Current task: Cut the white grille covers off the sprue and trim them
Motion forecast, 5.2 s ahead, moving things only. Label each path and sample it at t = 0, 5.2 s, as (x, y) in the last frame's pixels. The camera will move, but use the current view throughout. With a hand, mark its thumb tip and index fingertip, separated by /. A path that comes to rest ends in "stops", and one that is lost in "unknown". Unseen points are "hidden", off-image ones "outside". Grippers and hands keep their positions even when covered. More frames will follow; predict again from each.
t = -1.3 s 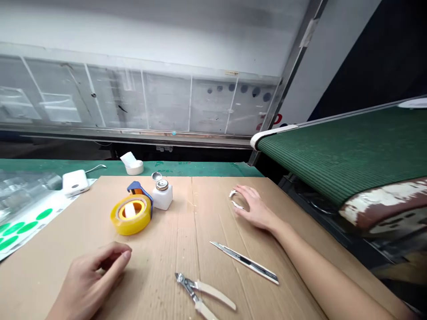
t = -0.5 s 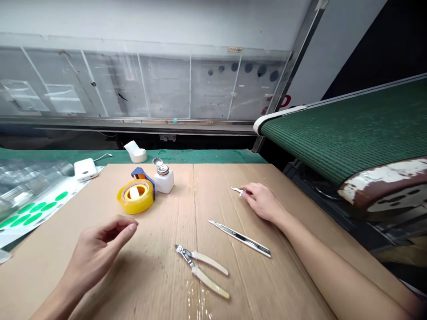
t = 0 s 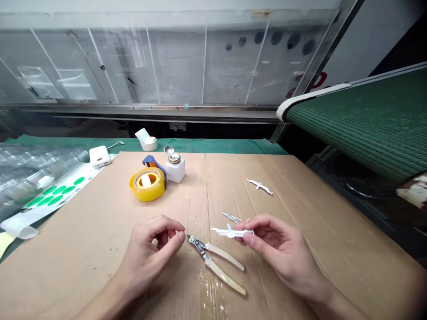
white plastic sprue scrap: (232, 232) (249, 191)
left hand: (184, 230)/(185, 234) (157, 211)/(165, 207)
right hand: (243, 234)/(242, 231) (223, 252)/(221, 231)

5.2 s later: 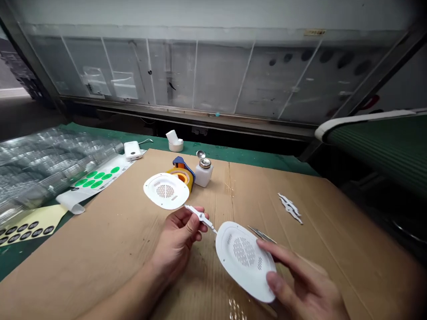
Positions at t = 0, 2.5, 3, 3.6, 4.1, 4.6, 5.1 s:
white oval grille cover: (166, 190) (160, 239) (162, 255) (161, 218) (169, 211) (169, 210) (169, 216)
white oval grille cover: (246, 258) (255, 243) (254, 246) (259, 245) (258, 248) (259, 249) (263, 247)
white plastic sprue: (202, 217) (215, 240) (219, 247) (204, 228) (203, 224) (203, 225) (206, 228)
left hand: (202, 214)/(202, 211) (217, 246)/(212, 233) (222, 261)/(217, 241) (208, 232)/(203, 220) (205, 226)/(198, 215) (206, 227)/(198, 214) (206, 231)/(200, 217)
right hand: (265, 269)/(259, 246) (280, 239)/(276, 238) unknown

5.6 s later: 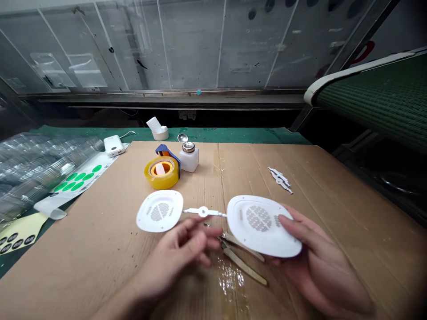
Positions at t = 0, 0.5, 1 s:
white oval grille cover: (160, 211) (174, 231) (159, 206)
white oval grille cover: (263, 225) (271, 230) (160, 99)
white plastic sprue: (204, 212) (206, 227) (158, 169)
cream-handled flush cutters: (237, 253) (237, 253) (227, 244)
left hand: (208, 235)/(214, 219) (180, 238)/(191, 198) (175, 213)/(167, 186)
right hand: (279, 215)/(265, 208) (298, 211)/(278, 211) (229, 258)/(243, 266)

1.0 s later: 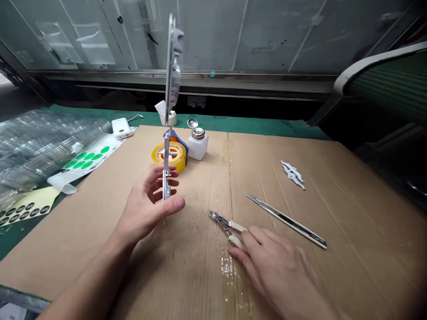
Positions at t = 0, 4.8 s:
white oval grille cover: (166, 188) (207, 236)
white oval grille cover: (173, 69) (361, 259)
white plastic sprue: (166, 151) (246, 245)
left hand: (183, 196)/(175, 170) (241, 286)/(223, 210)

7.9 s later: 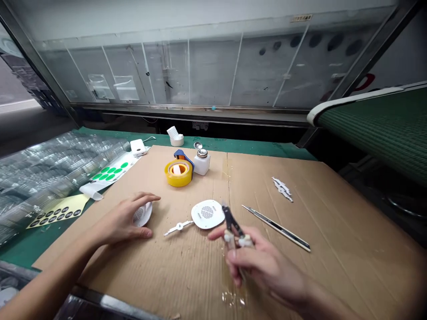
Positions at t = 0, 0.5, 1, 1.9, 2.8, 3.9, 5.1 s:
white oval grille cover: (207, 213) (221, 213) (221, 212) (221, 210) (219, 211) (216, 213) (193, 192)
white plastic sprue: (179, 228) (180, 229) (204, 229) (253, 229) (257, 237) (258, 232) (242, 211)
cream-handled flush cutters: (236, 238) (283, 212) (286, 220) (247, 245) (246, 241) (247, 246) (234, 237)
left hand: (154, 231)/(159, 200) (208, 219)/(227, 230) unknown
right hand: (226, 257)/(212, 239) (270, 211)/(260, 219) (271, 237)/(253, 223) (239, 270)/(235, 267) (245, 269)/(238, 261) (236, 256)/(229, 249) (236, 250)/(231, 233)

